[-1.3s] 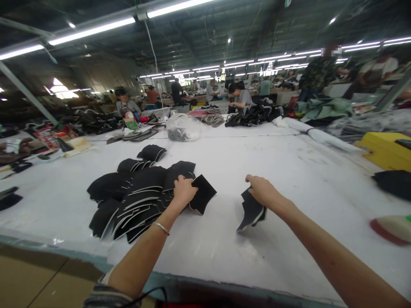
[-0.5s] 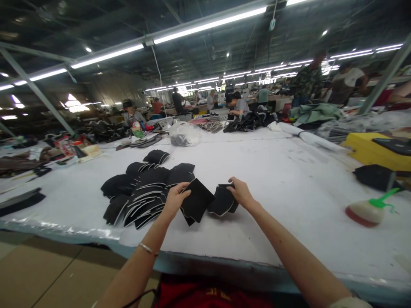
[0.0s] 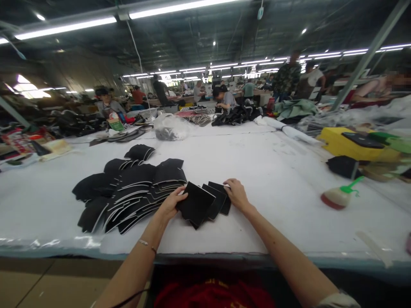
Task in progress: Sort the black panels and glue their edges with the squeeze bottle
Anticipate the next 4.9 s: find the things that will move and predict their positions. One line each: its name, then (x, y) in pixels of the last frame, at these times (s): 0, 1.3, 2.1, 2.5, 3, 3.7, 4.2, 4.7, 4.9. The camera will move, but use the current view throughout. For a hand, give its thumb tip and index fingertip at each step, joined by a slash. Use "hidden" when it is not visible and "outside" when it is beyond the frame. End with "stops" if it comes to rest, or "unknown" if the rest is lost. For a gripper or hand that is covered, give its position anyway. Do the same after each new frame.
small stack of black panels: (220, 198) (209, 203) (213, 181) (207, 201) (217, 194) (214, 179) (211, 163) stops
few black panels: (195, 204) (180, 230) (190, 207) (202, 204) (215, 198) hidden hidden hidden hidden
few black panels: hidden hidden (172, 164) (172, 164) (172, 164) (172, 164) (172, 164) (176, 162) (179, 157)
left hand: (189, 194)/(188, 188) (174, 215)/(177, 212) (183, 199)/(180, 201) (200, 186)/(203, 192) (208, 196)/(210, 188) (167, 174)/(158, 173) unknown
right hand: (226, 186)/(223, 184) (209, 191)/(209, 188) (219, 190)/(221, 187) (208, 212)/(210, 191) (219, 190)/(220, 179) (220, 176)/(221, 175) (216, 159)/(217, 161) stops

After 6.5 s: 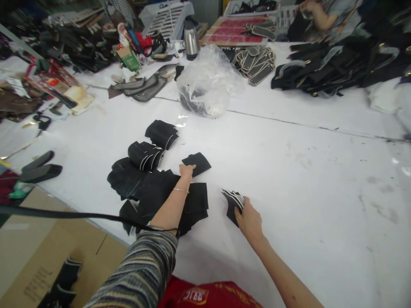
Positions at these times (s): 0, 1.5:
small stack of black panels: (234, 205) (204, 194)
left hand: (191, 157)/(190, 157) (197, 220)/(197, 210)
right hand: (240, 207)/(242, 200) (207, 201)/(213, 189)

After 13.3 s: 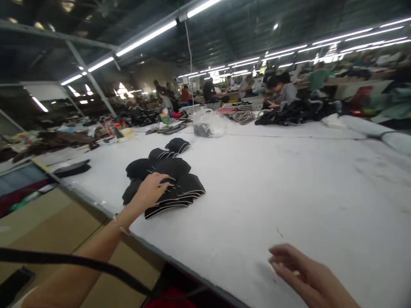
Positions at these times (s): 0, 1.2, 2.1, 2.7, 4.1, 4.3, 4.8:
thick stack of black panels: (189, 184) (192, 178) (175, 182) (202, 188) (223, 189) stops
left hand: (168, 182)/(170, 177) (162, 201)/(166, 191) (169, 186)/(174, 189) (168, 207)/(177, 196) (164, 178)/(166, 173) (180, 178)/(183, 163) (185, 162)/(192, 165)
right hand: (275, 263)/(269, 259) (200, 179)/(198, 164) (177, 184)/(181, 184) (206, 181)/(210, 184) (217, 181)/(222, 177) (218, 179)/(223, 175) (216, 176)/(220, 173)

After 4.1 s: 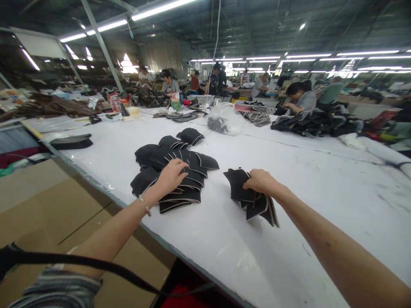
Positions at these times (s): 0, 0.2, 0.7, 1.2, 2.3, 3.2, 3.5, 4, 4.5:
thick stack of black panels: (252, 196) (251, 194) (249, 192) (248, 191) (249, 192) (244, 194) (235, 189) stops
curved black panel: (207, 162) (207, 162) (215, 164) (217, 161) (225, 161) (227, 180) hidden hidden hidden
curved black panel: hidden hidden hidden hidden hidden (194, 155) (194, 155) (195, 159) (210, 162)
left hand: (188, 173)/(189, 167) (199, 174)/(204, 158) (207, 159)/(213, 162) (204, 170)/(210, 171) (215, 168)/(228, 158) (230, 178)/(233, 173) (209, 170)/(212, 165) (196, 157)/(189, 150) (203, 156)/(200, 157)
right hand: (246, 186)/(250, 182) (246, 184)/(249, 180) (243, 180)/(246, 177) (243, 180)/(245, 176) (244, 179)/(246, 176) (234, 174)/(235, 182) (229, 182)/(233, 181) (227, 185)/(232, 178) (227, 185)/(232, 178)

